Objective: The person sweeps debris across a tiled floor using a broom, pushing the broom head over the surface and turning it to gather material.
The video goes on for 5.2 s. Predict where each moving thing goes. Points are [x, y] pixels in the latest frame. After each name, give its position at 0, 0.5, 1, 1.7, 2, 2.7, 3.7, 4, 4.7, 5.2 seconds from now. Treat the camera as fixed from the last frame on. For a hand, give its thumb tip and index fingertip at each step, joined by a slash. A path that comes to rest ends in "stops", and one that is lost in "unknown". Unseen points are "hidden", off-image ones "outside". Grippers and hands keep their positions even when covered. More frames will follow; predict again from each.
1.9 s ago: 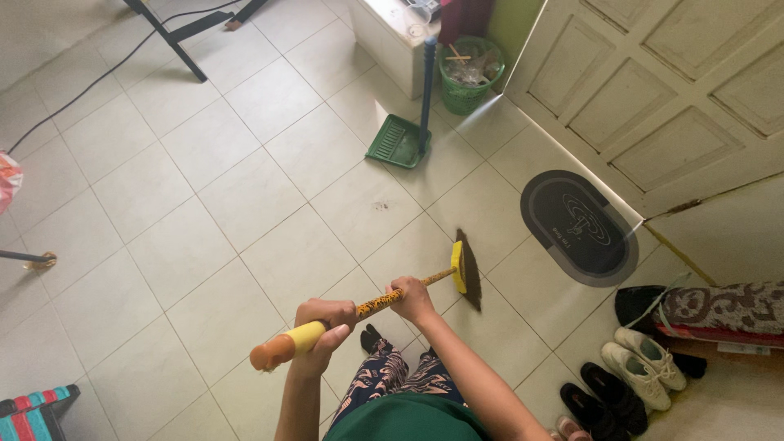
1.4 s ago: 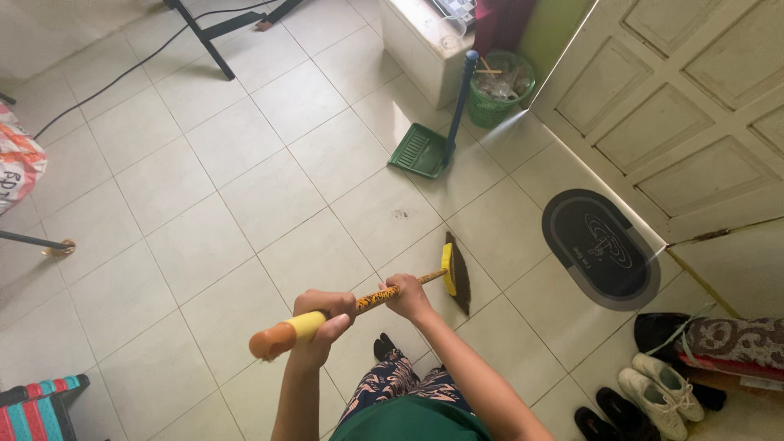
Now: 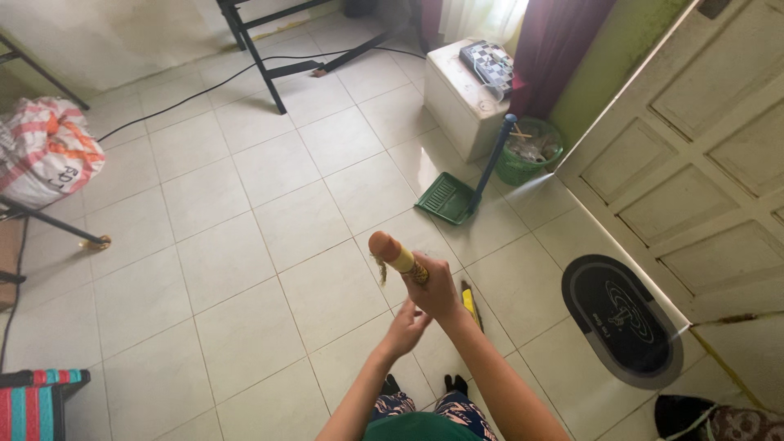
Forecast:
yellow broom with leopard-print handle: [419, 274] [459, 274] [483, 299] [439, 365] [431, 380] [406, 407] outside outside outside outside
left hand: [433, 312]/[427, 287] [473, 316]/[455, 285] [470, 312]/[461, 304] [411, 381]/[407, 377] [412, 392]/[402, 392] [391, 405]/[382, 409] outside outside outside outside
right hand: [403, 270]/[406, 264] [438, 270]/[441, 279] [510, 261]/[531, 277] [476, 333]/[492, 344] [458, 354]/[480, 364] [435, 372]/[462, 385] outside outside outside outside

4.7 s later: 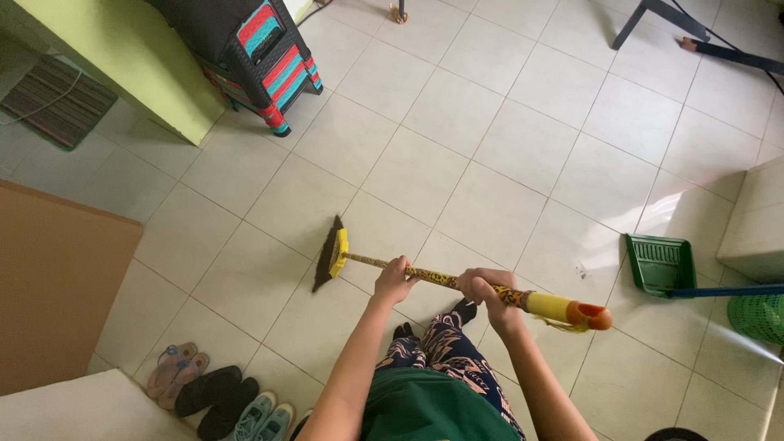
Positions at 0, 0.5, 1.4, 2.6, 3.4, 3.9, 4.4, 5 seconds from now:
yellow broom with leopard-print handle: [434, 277] [450, 262] [563, 224] [592, 220] [600, 191] [515, 172] [521, 138] [456, 139]
left hand: [421, 277]/[407, 268] [431, 266]/[420, 257] [534, 238]/[523, 226] [557, 232]/[542, 223] [572, 197]/[544, 197] [490, 186]/[478, 181] [512, 155]/[490, 158] [441, 150]/[427, 152]
right hand: [477, 279]/[480, 301] [502, 261]/[503, 279] [652, 217]/[649, 241] [700, 210]/[697, 230] [718, 185]/[708, 205] [589, 154]/[587, 172] [582, 109]/[583, 130] [515, 114]/[510, 132]

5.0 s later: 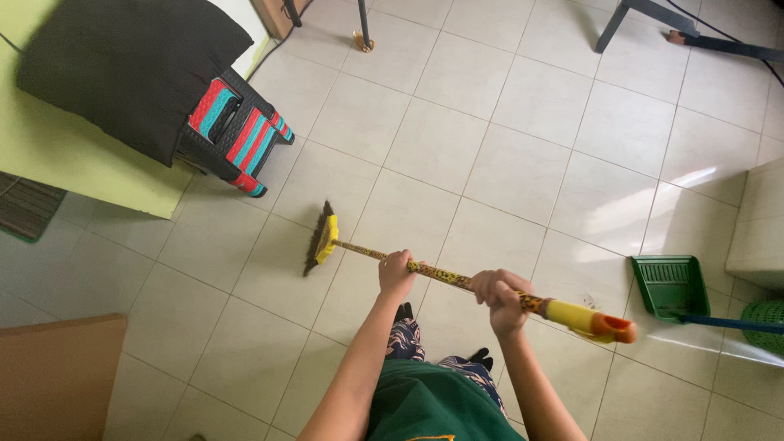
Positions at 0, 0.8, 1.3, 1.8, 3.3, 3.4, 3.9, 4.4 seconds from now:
yellow broom with leopard-print handle: [439, 274] [465, 278] [503, 291] [514, 302] [416, 295] [400, 292] [376, 262] [375, 245]
left hand: [425, 262]/[410, 264] [458, 266]/[439, 264] [492, 279]/[475, 272] [498, 282]/[475, 278] [408, 280]/[388, 281] [396, 277]/[377, 278] [382, 257]/[364, 255] [386, 243]/[371, 238]
right hand: [502, 286]/[499, 303] [515, 302]/[519, 318] [563, 324]/[562, 341] [593, 348]/[585, 360] [469, 320]/[469, 334] [447, 314]/[448, 326] [405, 272]/[409, 287] [384, 256]/[389, 271]

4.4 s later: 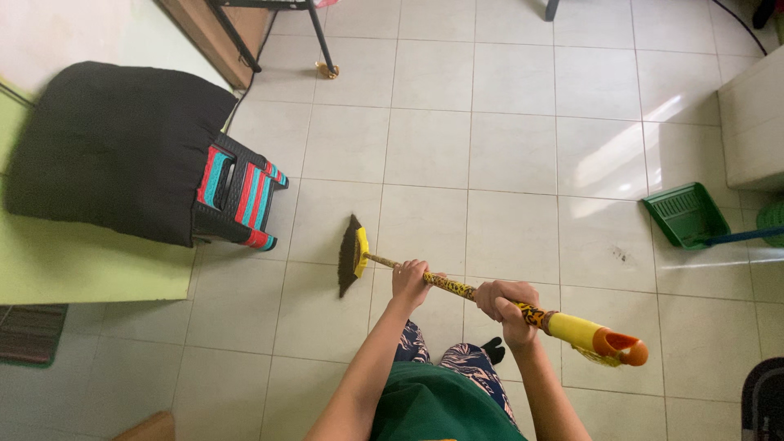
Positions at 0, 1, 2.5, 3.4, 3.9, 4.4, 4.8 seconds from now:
yellow broom with leopard-print handle: [451, 285] [550, 287] [584, 303] [564, 334] [614, 338] [690, 329] [744, 327]
left hand: [444, 276]/[425, 276] [521, 276]/[502, 274] [553, 295]/[524, 300] [520, 325]/[511, 319] [562, 322]/[546, 322] [629, 307]/[608, 315] [679, 301]/[656, 309]
right hand: [501, 302]/[506, 315] [640, 308]/[643, 321] [704, 310]/[700, 326] [677, 358]/[677, 372] [742, 361]/[742, 373] outside outside

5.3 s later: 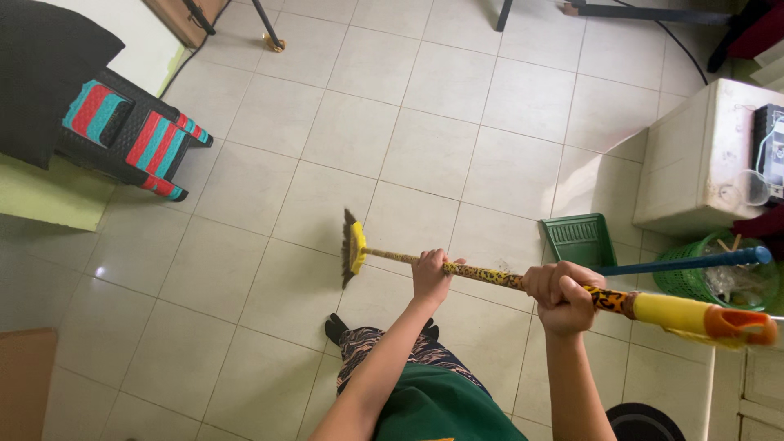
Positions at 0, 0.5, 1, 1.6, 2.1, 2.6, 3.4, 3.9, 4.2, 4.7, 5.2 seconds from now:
yellow broom with leopard-print handle: [480, 274] [468, 282] [485, 275] [464, 272] [464, 275] [453, 249] [385, 212] [357, 176] [322, 179] [311, 186] [318, 177]
left hand: [467, 261]/[447, 265] [460, 274]/[439, 276] [482, 257]/[461, 258] [451, 256]/[429, 259] [459, 265]/[439, 265] [447, 235]/[426, 238] [395, 212]/[378, 214] [373, 179]/[359, 182] [335, 186]/[326, 182] [323, 201]/[317, 192] [328, 189]/[320, 183]
right hand: [565, 283]/[563, 299] [533, 286]/[538, 301] [538, 310]/[545, 321] [528, 289]/[529, 303] [518, 293]/[523, 306] [510, 269]/[512, 280] [403, 204]/[410, 221] [362, 167]/[370, 184] [320, 162]/[324, 179] [307, 164]/[309, 183] [318, 156]/[320, 172]

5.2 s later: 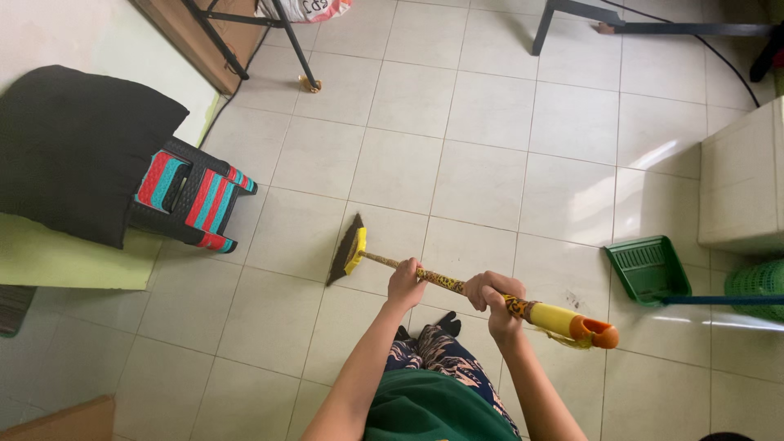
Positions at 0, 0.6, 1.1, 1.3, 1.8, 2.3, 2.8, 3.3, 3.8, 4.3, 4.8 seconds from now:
yellow broom with leopard-print handle: [442, 281] [486, 265] [488, 237] [467, 224] [413, 196] [400, 166] [359, 163] [378, 163] [379, 167] [415, 162] [422, 150]
left hand: [429, 275]/[419, 269] [475, 262]/[463, 256] [477, 230]/[465, 228] [457, 219]/[446, 217] [411, 203]/[403, 199] [400, 186]/[398, 176] [364, 182]/[361, 171] [394, 177]/[381, 176] [380, 183]/[377, 175] [423, 179]/[411, 176] [424, 162]/[411, 162]
right hand: [488, 290]/[489, 306] [536, 273]/[538, 290] [541, 247]/[542, 265] [514, 230]/[513, 248] [439, 182]/[441, 199] [413, 142]/[418, 163] [366, 142]/[368, 158] [370, 142]/[376, 161] [391, 155]/[390, 172] [422, 144]/[427, 161] [446, 132]/[443, 149]

